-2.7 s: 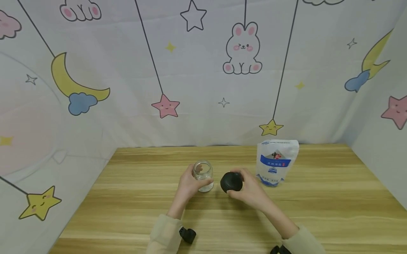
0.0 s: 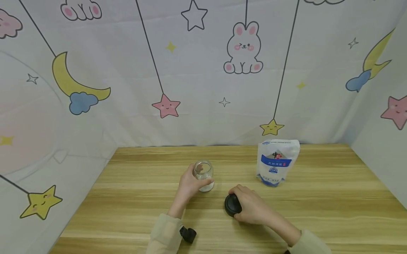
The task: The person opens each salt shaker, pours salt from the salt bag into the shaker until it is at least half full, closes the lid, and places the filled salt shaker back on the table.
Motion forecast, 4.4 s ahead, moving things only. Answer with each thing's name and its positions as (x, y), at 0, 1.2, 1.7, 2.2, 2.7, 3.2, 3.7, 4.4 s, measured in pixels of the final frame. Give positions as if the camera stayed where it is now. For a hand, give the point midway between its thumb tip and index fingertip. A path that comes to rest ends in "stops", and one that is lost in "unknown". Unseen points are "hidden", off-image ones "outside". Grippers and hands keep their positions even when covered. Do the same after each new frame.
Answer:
left hand: (204, 171) (203, 170) (203, 168) (205, 165) (206, 162) (210, 159) (221, 158) (241, 162)
right hand: (227, 204) (225, 202) (228, 194) (238, 185) (250, 182) (265, 181) (278, 178) (286, 174)

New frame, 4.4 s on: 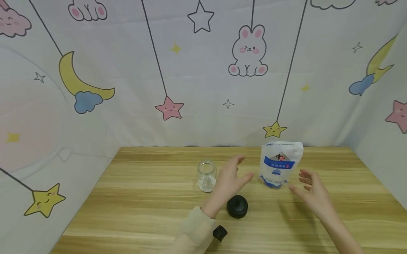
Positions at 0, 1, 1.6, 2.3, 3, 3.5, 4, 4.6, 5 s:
left hand: (245, 163) (256, 159) (261, 157) (263, 155) (264, 154) (265, 154) (267, 156) (269, 159) (269, 160)
right hand: (290, 176) (286, 175) (280, 172) (275, 173) (274, 175) stops

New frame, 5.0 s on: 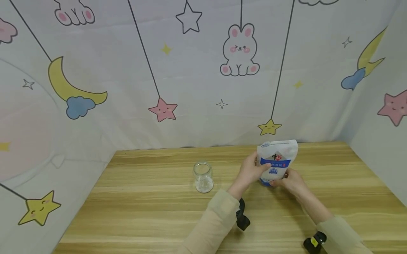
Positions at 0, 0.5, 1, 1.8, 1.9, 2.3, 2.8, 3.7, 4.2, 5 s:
white and blue salt bag: (275, 163) (277, 165) (275, 165) (268, 163) (266, 163) (261, 164) (255, 163) (249, 164) (244, 164) (241, 160)
left hand: (264, 158) (265, 159) (263, 159) (256, 159) (254, 158) (249, 160) (243, 161) (237, 163) (232, 163) (228, 161)
right hand: (269, 175) (269, 176) (267, 176) (263, 178) (262, 179) (259, 181) (257, 180) (255, 181) (255, 179) (254, 173)

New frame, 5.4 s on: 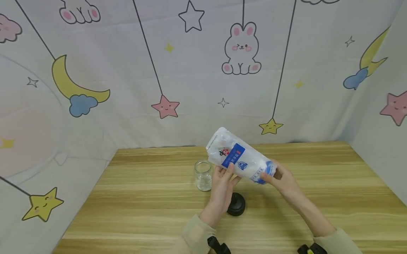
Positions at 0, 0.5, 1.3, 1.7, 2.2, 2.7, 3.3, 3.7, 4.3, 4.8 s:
white and blue salt bag: (240, 157) (238, 157) (235, 157) (233, 156) (233, 155) (232, 155) (232, 155) (230, 154) stops
right hand: (256, 167) (254, 166) (251, 162) (248, 160) (246, 161) (246, 159) (244, 159) stops

